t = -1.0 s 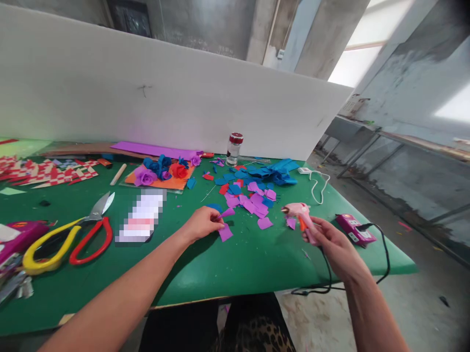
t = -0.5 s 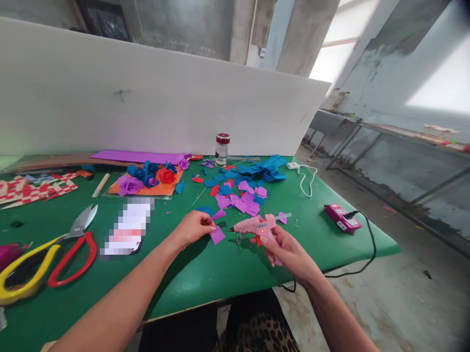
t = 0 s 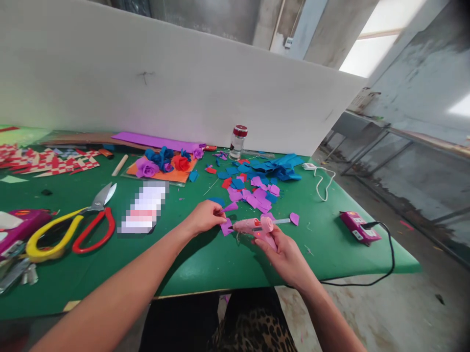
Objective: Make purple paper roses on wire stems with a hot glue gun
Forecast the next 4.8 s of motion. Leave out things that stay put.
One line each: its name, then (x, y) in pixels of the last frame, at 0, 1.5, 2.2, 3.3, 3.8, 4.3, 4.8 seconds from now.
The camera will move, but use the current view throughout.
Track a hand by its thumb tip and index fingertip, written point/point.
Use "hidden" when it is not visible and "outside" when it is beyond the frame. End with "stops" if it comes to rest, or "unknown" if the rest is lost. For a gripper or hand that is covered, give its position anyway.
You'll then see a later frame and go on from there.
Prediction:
pink hot glue gun: (261, 229) (255, 227) (257, 226) (297, 213) (301, 209) (304, 211) (304, 211)
purple paper petal: (226, 227) (226, 226) (227, 227) (229, 222) (228, 211) (227, 212) (232, 175)
purple paper rosebud on wire stem: (231, 207) (231, 208) (230, 207) (228, 201) (222, 191) (224, 191) (209, 176)
left hand: (211, 220)/(208, 223) (211, 220)/(207, 222) (212, 220)/(208, 222) (214, 214)/(208, 216) (210, 204)/(205, 206) (209, 203)/(206, 205) (193, 180)/(191, 188)
right hand: (242, 237)/(239, 227) (240, 238)/(238, 230) (243, 236)/(240, 228) (281, 216)/(277, 221) (293, 207)/(295, 213) (214, 205)/(212, 208) (219, 178)/(218, 182)

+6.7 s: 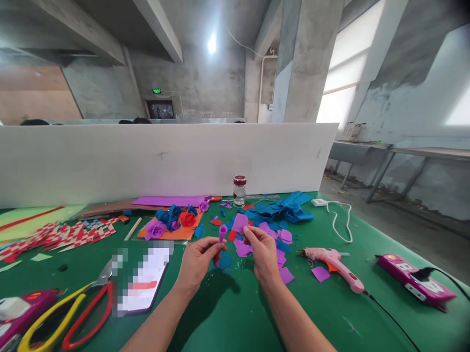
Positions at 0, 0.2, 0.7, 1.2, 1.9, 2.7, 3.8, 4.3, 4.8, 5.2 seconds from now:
purple paper petal: (240, 224) (241, 223) (234, 228) (229, 230) (225, 229) (224, 230) (222, 231) (225, 230) (221, 231) (220, 230)
left hand: (207, 242)/(208, 245) (208, 244)/(209, 244) (209, 242)/(203, 245) (210, 242)/(205, 247) (206, 241)/(203, 248) (205, 243)/(203, 248) (205, 243)/(205, 250) (212, 245)/(207, 246) (204, 238)/(205, 233) (205, 240)/(205, 237)
right hand: (227, 226)/(224, 231) (227, 226)/(225, 228) (220, 231)/(216, 237) (215, 234)/(211, 237) (211, 237)/(208, 240) (210, 238)/(207, 239) (204, 243)/(205, 239) (208, 239)/(208, 240) (207, 240)/(205, 241) (206, 240)/(206, 245)

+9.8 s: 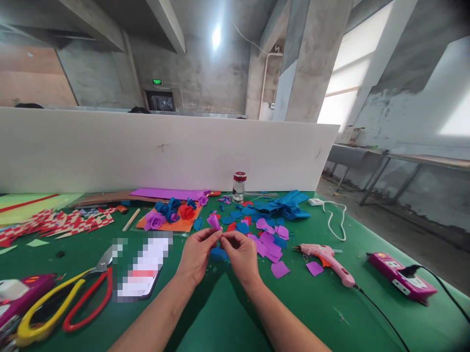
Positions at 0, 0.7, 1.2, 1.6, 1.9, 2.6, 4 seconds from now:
pink hot glue gun: (326, 258) (326, 258) (326, 258) (326, 258) (333, 258) (317, 239) (256, 241)
purple paper petal: (214, 221) (217, 221) (221, 225) (221, 226) (226, 228) stops
purple paper rosebud on wire stem: (214, 222) (217, 222) (221, 226) (222, 227) (226, 230) stops
left hand: (206, 231)/(204, 229) (208, 231)/(204, 230) (210, 234)/(208, 233) (210, 234)/(207, 235) (213, 237)/(211, 238) (214, 241)/(211, 243) (215, 241)/(212, 243)
right hand: (204, 237)/(200, 237) (209, 231)/(209, 229) (211, 229)/(209, 232) (255, 222)/(250, 218) (320, 247)/(321, 247) (304, 252)/(305, 247) (243, 258)/(240, 253)

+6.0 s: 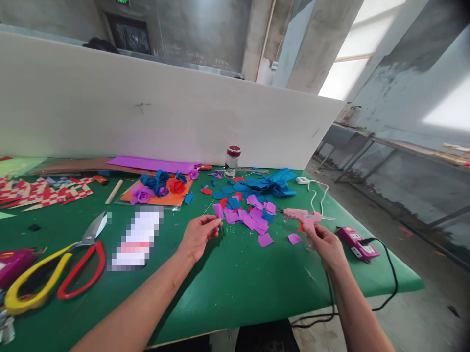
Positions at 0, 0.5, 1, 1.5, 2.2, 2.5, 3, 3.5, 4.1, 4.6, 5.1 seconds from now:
purple paper petal: (218, 210) (217, 210) (218, 210) (219, 211) (218, 211) (217, 212) (215, 209) (216, 208) (228, 202) (232, 204) (233, 202)
purple paper rosebud on wire stem: (219, 211) (218, 211) (218, 212) (219, 212) (218, 212) (217, 213) (215, 210) (216, 209) (228, 204) (232, 205) (233, 204)
left hand: (207, 219)/(203, 219) (208, 219)/(204, 220) (206, 218)/(205, 219) (208, 222)/(208, 221) (209, 222)/(205, 223) (208, 221)/(204, 224) (206, 220)/(203, 221) (207, 218)/(205, 222) (212, 221)/(213, 225) (215, 222)/(214, 228) (214, 223)/(214, 228)

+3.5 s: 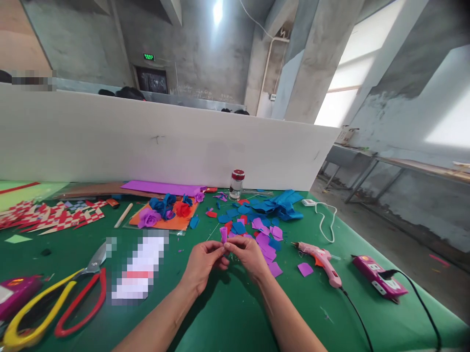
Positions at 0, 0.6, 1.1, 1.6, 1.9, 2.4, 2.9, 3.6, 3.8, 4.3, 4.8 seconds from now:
purple paper petal: (224, 234) (236, 228) (240, 230) (241, 228) (237, 228) (238, 231) (238, 232) (233, 252) (232, 248) (231, 246) (230, 232)
purple paper rosebud on wire stem: (224, 235) (236, 229) (240, 231) (241, 230) (237, 229) (238, 232) (238, 233) (233, 252) (232, 248) (231, 246) (230, 232)
left hand: (215, 245)/(213, 248) (220, 248)/(221, 252) (223, 250)/(222, 256) (222, 251)/(222, 256) (221, 249)/(222, 253) (224, 251)/(222, 254) (226, 254)/(223, 257) (218, 249)/(220, 254) (219, 249)/(220, 250) (219, 252)/(217, 258) (217, 247)/(218, 249)
right hand: (207, 242)/(206, 244) (226, 232)/(216, 238) (222, 238)/(214, 243) (222, 237)/(218, 245) (223, 235)/(216, 245) (217, 238)/(218, 246) (219, 241)/(217, 250) (215, 249)/(208, 251) (215, 249)/(211, 250) (212, 248)/(214, 253) (213, 247)/(211, 238)

